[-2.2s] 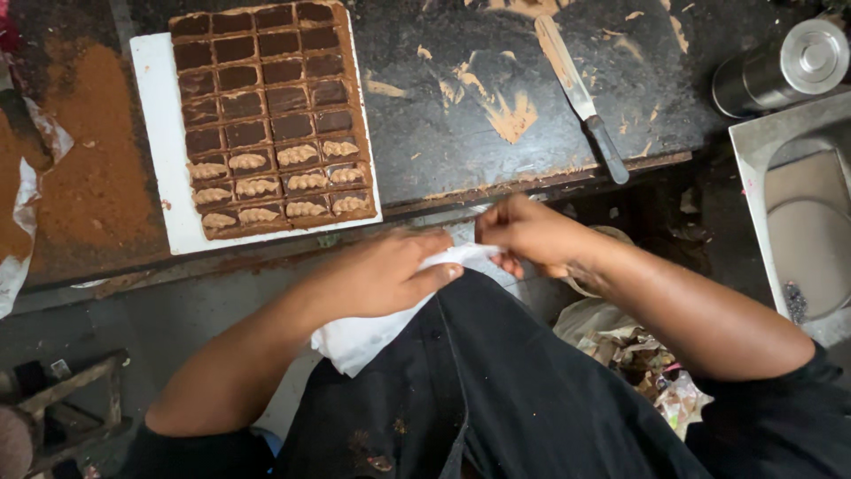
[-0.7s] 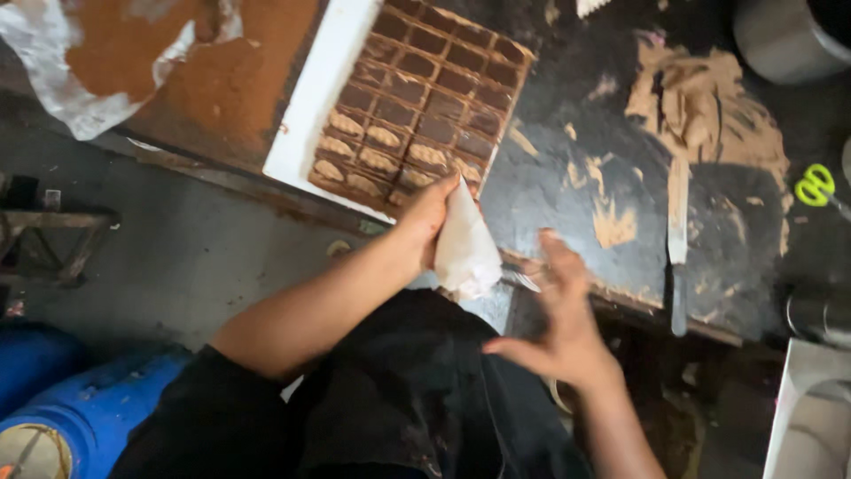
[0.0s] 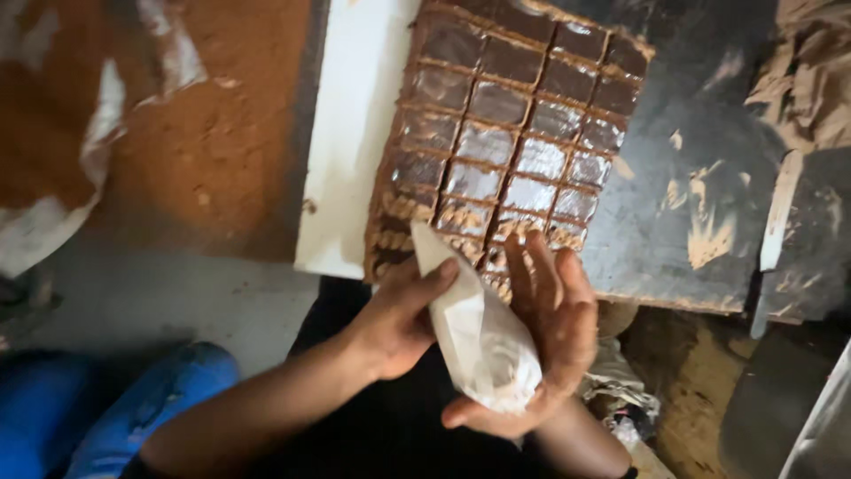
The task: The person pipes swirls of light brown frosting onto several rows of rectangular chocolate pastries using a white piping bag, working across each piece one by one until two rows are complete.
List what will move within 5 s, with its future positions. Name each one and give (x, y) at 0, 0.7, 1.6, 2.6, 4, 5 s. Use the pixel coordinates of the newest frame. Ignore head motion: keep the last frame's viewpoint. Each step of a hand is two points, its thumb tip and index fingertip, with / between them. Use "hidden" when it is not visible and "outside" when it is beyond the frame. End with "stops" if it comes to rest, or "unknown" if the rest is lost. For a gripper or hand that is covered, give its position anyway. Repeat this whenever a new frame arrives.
white piping bag: (476, 330) (496, 267) (509, 270) (532, 273) (557, 284) (573, 296)
left hand: (446, 262)/(467, 253) (502, 293)/(515, 257) (524, 295)/(530, 262) (542, 304)/(544, 267) (566, 316)/(566, 275) (579, 324)/(581, 302)
right hand: (458, 358)/(481, 349) (526, 317)/(539, 325) (555, 333)/(569, 332) (579, 322)/(593, 325) (604, 333)/(610, 340) (625, 344)/(631, 353)

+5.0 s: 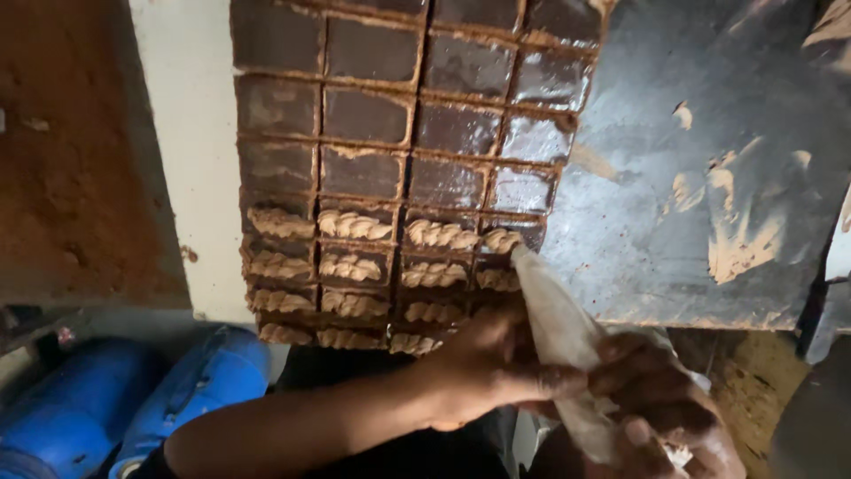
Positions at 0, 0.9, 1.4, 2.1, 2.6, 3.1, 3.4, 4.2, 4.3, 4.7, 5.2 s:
white piping bag: (566, 346) (500, 332) (432, 300) (461, 306) (473, 312) (481, 310) (510, 329) (518, 338) (522, 337) (543, 323) (554, 330)
left hand: (571, 390)/(581, 346) (479, 432)/(485, 318) (462, 417)/(436, 268) (476, 440)/(474, 291) (485, 430)/(480, 289) (497, 432)/(498, 297) (517, 433)/(513, 305) (524, 459)/(533, 327) (533, 453)/(545, 317) (546, 438)/(558, 311) (554, 445)/(564, 323)
right hand: (633, 423)/(640, 436) (563, 415)/(564, 414) (507, 372)/(496, 359) (536, 384)/(533, 383) (545, 382)/(538, 381) (552, 389)/(546, 390) (586, 393)/(586, 396) (593, 409)/(596, 413) (594, 410)/(599, 410) (616, 389)/(605, 392) (631, 407)/(622, 405)

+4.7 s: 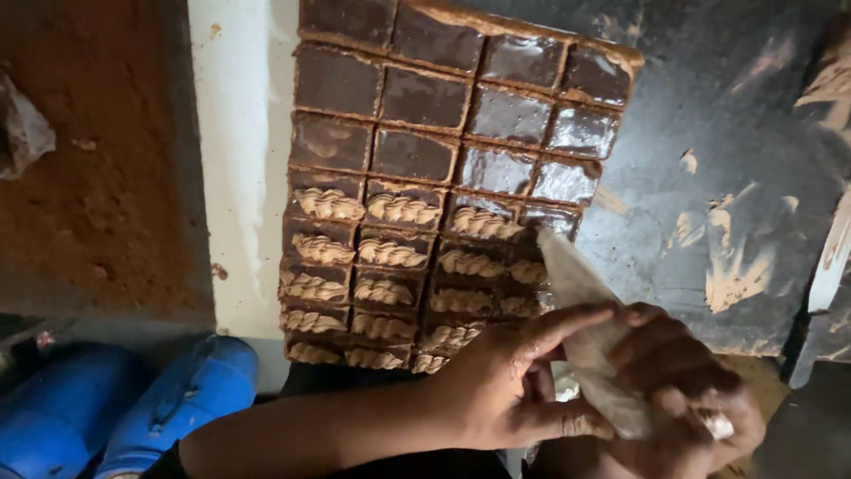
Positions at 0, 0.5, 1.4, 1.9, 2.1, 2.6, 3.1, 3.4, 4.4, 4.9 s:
white piping bag: (588, 327) (598, 334) (508, 315) (492, 288) (498, 286) (502, 289) (517, 289) (525, 293) (552, 308) (558, 317)
left hand: (592, 438)/(604, 316) (601, 444)/(608, 327) (536, 429)/(503, 251) (519, 387)/(493, 241) (520, 397)/(494, 252) (531, 395)/(503, 248) (543, 401)/(525, 257) (551, 402)/(519, 268) (571, 412)/(564, 271) (579, 411)/(564, 281)
right hand: (663, 389)/(652, 393) (678, 407)/(668, 406) (633, 393)/(578, 360) (622, 333)/(567, 354) (626, 331)/(581, 360) (639, 342)/(586, 345) (637, 342)/(583, 330) (650, 338)/(596, 364) (671, 358)/(616, 373) (675, 373)/(619, 378)

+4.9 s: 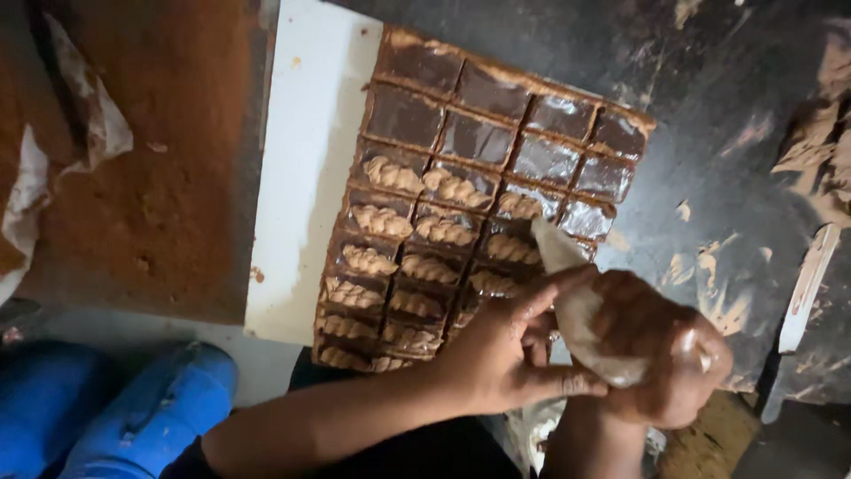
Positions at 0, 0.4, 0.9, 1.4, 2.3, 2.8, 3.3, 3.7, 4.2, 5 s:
white piping bag: (577, 303) (587, 305) (599, 309) (639, 366) outside (788, 444) (846, 392) outside outside (628, 263)
left hand: (598, 392)/(585, 267) (611, 396)/(599, 283) (605, 398)/(610, 273) (630, 456)/(680, 325) outside (762, 459)/(811, 446) (815, 412)/outside outside outside (621, 317)/(584, 198)
right hand: (689, 355)/(635, 361) (688, 344)/(655, 335) (714, 359)/(653, 370) (702, 428)/(659, 415) outside outside outside outside outside (808, 318)/(716, 312)

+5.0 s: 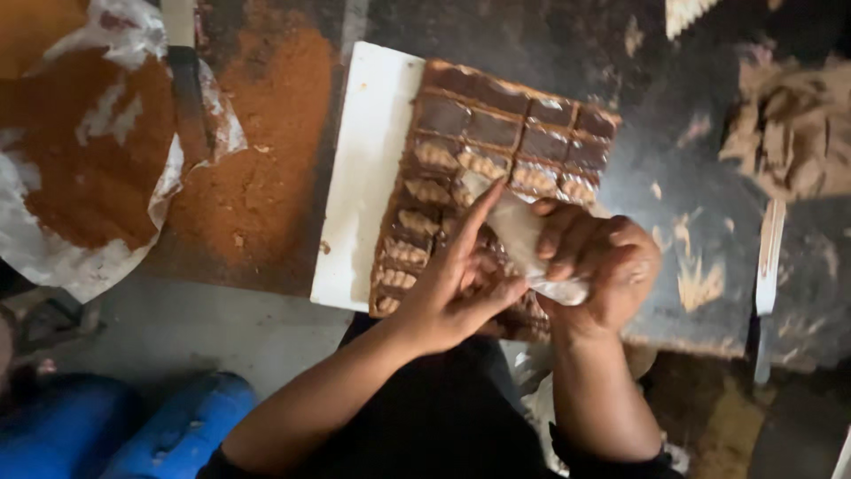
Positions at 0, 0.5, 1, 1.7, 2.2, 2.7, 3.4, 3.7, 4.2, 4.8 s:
white piping bag: (521, 237) (493, 159) (502, 162) (514, 167) (531, 169) (537, 172) (562, 187) (572, 186) (583, 193) (597, 200)
left hand: (522, 286)/(494, 192) (511, 190)/(482, 129) (520, 193)/(492, 136) (530, 201)/(510, 142) (544, 205)/(522, 149) (549, 209)/(531, 153) (573, 218)/(558, 163) (581, 218)/(566, 164) (589, 228)/(576, 174) (605, 234)/(594, 181)
right hand: (634, 263)/(584, 272) (578, 122)/(546, 153) (579, 120)/(551, 155) (592, 140)/(564, 175) (616, 138)/(579, 173) (621, 142)/(586, 181) (655, 160)/(614, 196) (667, 166)/(626, 196) (672, 173)/(634, 203) (688, 173)/(651, 208)

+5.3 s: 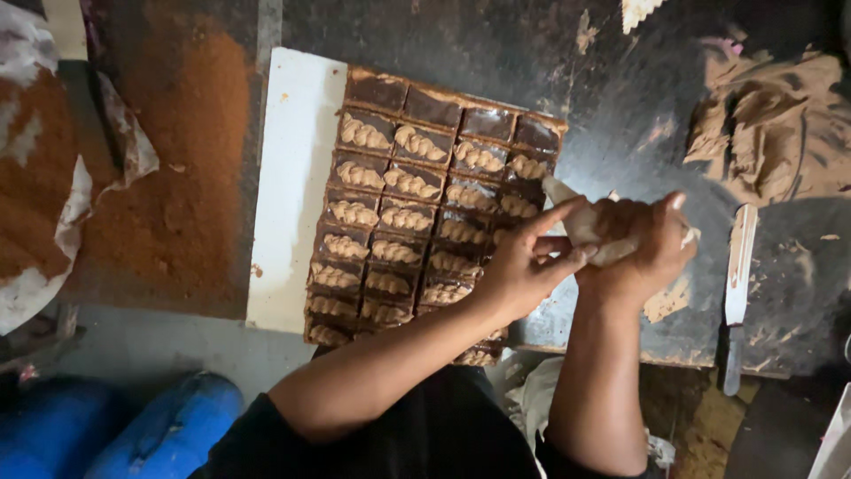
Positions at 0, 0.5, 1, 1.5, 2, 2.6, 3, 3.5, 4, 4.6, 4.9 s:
white piping bag: (585, 225) (541, 194) (462, 133) (467, 134) (477, 136) (494, 136) (504, 142) (518, 151) (522, 159) (536, 160) (543, 166)
left hand: (591, 258)/(585, 196) (554, 238)/(530, 152) (488, 188)/(428, 108) (492, 190)/(444, 112) (503, 191)/(455, 109) (515, 192)/(474, 115) (522, 194)/(485, 117) (531, 205)/(497, 128) (535, 211)/(507, 135) (545, 219)/(523, 146) (552, 220)/(530, 147)
right hand: (685, 206)/(645, 230) (593, 164)/(567, 155) (543, 62)/(508, 114) (551, 63)/(516, 118) (566, 70)/(534, 115) (579, 69)/(545, 117) (590, 76)/(557, 123) (602, 95)/(569, 131) (604, 95)/(578, 131) (619, 109)/(589, 143) (628, 109)/(599, 140)

